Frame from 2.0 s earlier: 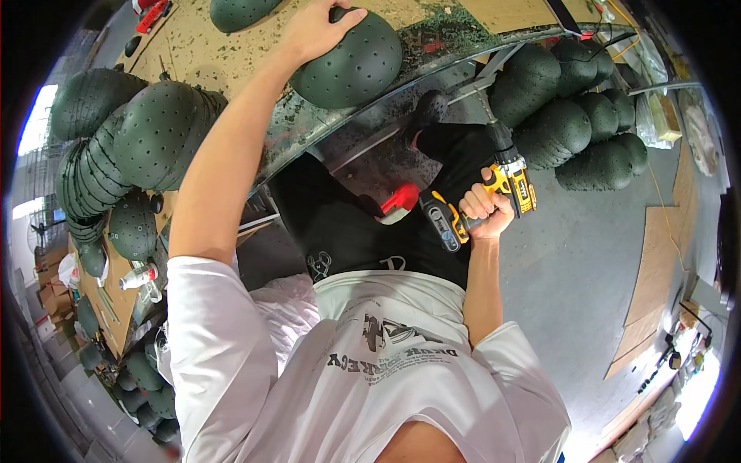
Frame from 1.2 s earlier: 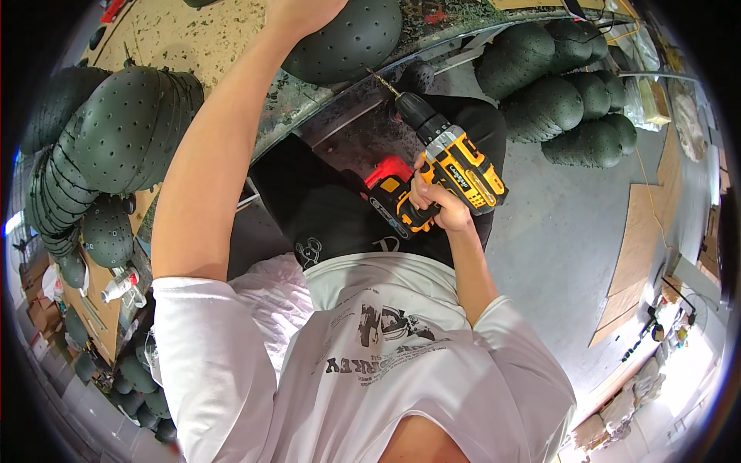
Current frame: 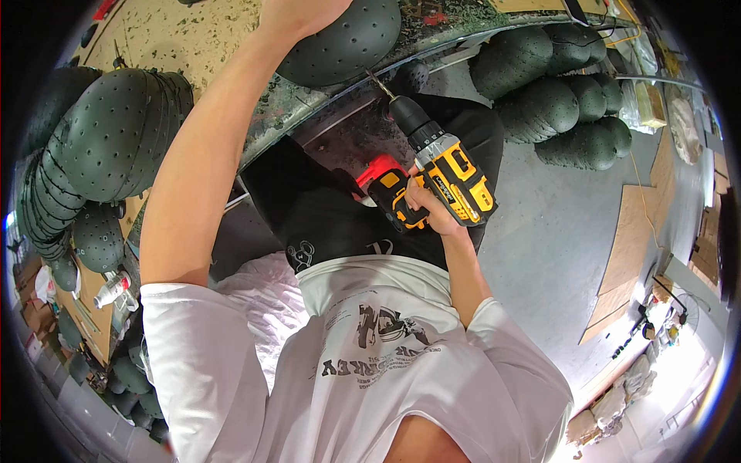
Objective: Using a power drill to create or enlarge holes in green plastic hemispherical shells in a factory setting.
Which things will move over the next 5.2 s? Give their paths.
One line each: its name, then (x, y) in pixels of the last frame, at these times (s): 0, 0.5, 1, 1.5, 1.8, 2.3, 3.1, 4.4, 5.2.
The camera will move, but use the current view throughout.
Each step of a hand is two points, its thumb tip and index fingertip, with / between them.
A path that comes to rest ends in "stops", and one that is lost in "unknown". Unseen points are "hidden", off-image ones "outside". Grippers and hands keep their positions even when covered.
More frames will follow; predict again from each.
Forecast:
yellow and black cordless drill: (440, 174) (440, 174) (419, 137) (419, 133) (418, 132) (436, 163) (486, 182) (500, 170) (500, 172)
green perforated plastic dome shell: (342, 35) (342, 35) (341, 34) (341, 32) (340, 30) (340, 31) (340, 31) (334, 22) outside
left hand: outside outside outside outside outside outside outside (309, 88)/(338, 72) (299, 20)/(338, 8)
right hand: (412, 189)/(411, 170) (410, 187)/(410, 174) (392, 154)/(394, 139) (389, 153)/(392, 142) (386, 152)/(389, 142) (406, 178)/(411, 167) (469, 203)/(459, 178) (499, 179)/(487, 158) (496, 179)/(485, 159)

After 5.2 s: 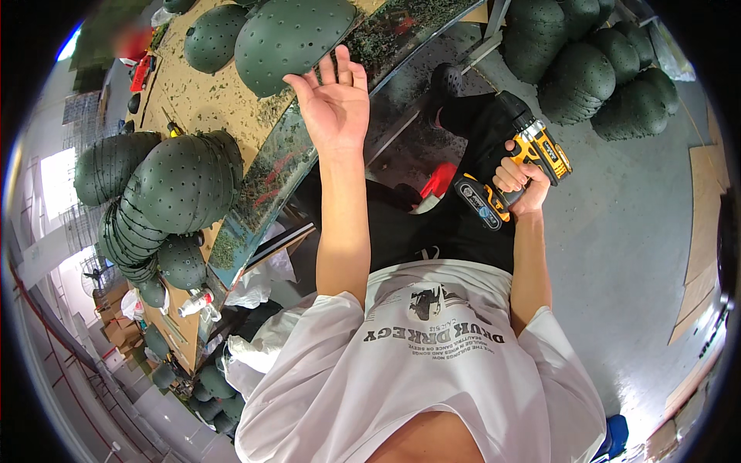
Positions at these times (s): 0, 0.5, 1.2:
green perforated plastic dome shell: (294, 41) (284, 51) (295, 81)
left hand: (280, 78)/(307, 56) (265, 94)/(283, 74) (260, 145)/(282, 112)

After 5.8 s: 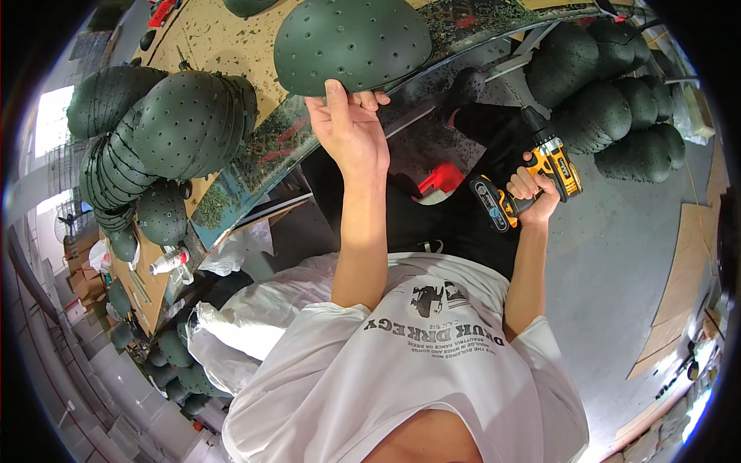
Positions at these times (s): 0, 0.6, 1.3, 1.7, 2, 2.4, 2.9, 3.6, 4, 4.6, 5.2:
yellow and black cordless drill: (542, 169) (541, 168) (543, 170) (540, 181) (508, 180) (479, 184) (470, 208) (459, 210) (457, 210) (449, 200) (497, 233)
green perforated plastic dome shell: (351, 45) (347, 48) (394, 40) (372, 41) (314, 47) (286, 42) (365, 69) (404, 88) (400, 93) (428, 110) (360, 80)
left hand: (333, 80)/(335, 72) (318, 87)/(332, 89) (316, 98)/(325, 88) (312, 104)/(319, 102) (291, 111)/(299, 108) (280, 83)/(294, 86) (334, 114)/(321, 99) (359, 121)/(363, 121) (356, 123)/(362, 121) (365, 132)/(374, 126) (315, 118)/(309, 107)
right hand: (541, 176)/(528, 156) (540, 176)/(527, 156) (540, 176)/(529, 156) (539, 196)/(525, 171) (497, 201)/(480, 176) (466, 213)/(451, 190) (441, 239)/(431, 211) (432, 233)/(428, 222) (430, 234)/(425, 215) (420, 226)/(417, 206) (466, 251)/(466, 225)

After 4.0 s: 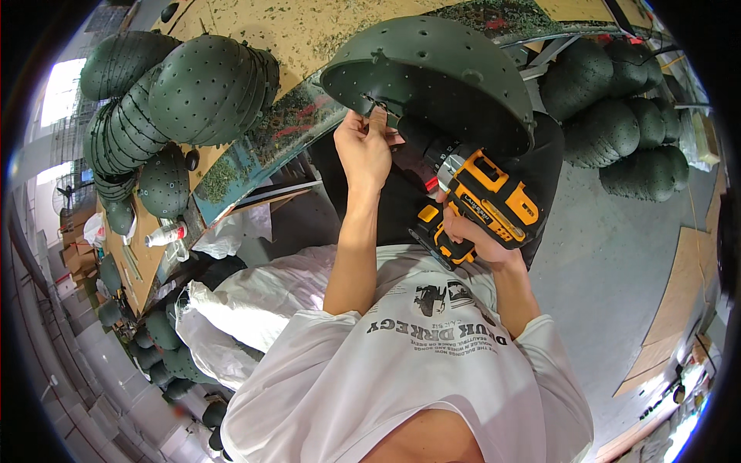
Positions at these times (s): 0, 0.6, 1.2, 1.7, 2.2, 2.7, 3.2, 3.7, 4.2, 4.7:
yellow and black cordless drill: (477, 199) (468, 190) (511, 227) (524, 218) (520, 216) (529, 216) (536, 217) (544, 220) (545, 223) (549, 202)
green perforated plastic dome shell: (428, 81) (454, 101) (391, 63) (387, 68) (408, 88) (409, 84) (398, 63) (411, 66) (388, 58) (392, 60)
left hand: (381, 104)/(387, 104) (389, 115)/(398, 111) (341, 95)/(336, 83) (330, 81)/(298, 62) (340, 131)/(322, 108) (360, 121)/(365, 89) (387, 109)/(394, 93) (417, 117)/(418, 104) (412, 111)/(404, 98) (420, 112)/(417, 101)
right hand: (448, 221)/(445, 201) (437, 213)/(436, 193) (479, 244)/(481, 217) (500, 243)/(495, 217) (498, 239)/(493, 213) (504, 238)/(501, 211) (508, 234)/(508, 207) (510, 233)/(512, 199) (508, 232)/(516, 199) (513, 220)/(519, 184)

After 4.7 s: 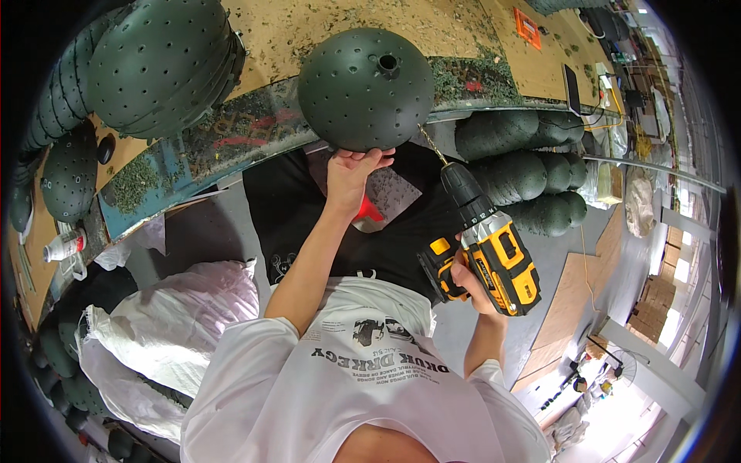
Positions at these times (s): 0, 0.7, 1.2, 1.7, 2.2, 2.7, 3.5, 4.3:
yellow and black cordless drill: (490, 255) (522, 230) (532, 221) (536, 218) (536, 205) (521, 185) (495, 163) (555, 224)
green perforated plastic dome shell: (366, 90) (367, 89) (369, 90) (368, 90) (368, 90) (361, 91) (381, 86) (363, 85)
right hand: (455, 267)/(466, 237) (490, 251)/(493, 227) (508, 243)/(508, 221) (510, 241)/(513, 216) (510, 214)/(511, 179) (511, 205)/(514, 168) (497, 205)/(506, 145) (525, 245)/(524, 213)

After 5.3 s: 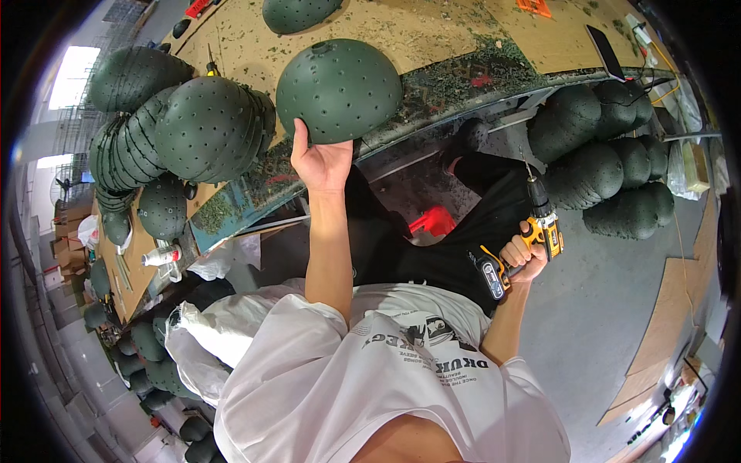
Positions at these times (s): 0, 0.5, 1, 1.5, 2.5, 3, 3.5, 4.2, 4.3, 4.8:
yellow and black cordless drill: (535, 234) (538, 233) (536, 235) (536, 236) (537, 236) (538, 239) (555, 131) (466, 60) stops
green perforated plastic dome shell: (339, 90) (323, 101) (310, 111) (315, 113) (325, 116) (322, 126) (294, 201) (313, 198) (312, 198) (345, 214)
left hand: (293, 119)/(306, 95) (283, 149)/(287, 109) (262, 172)/(268, 123) unknown

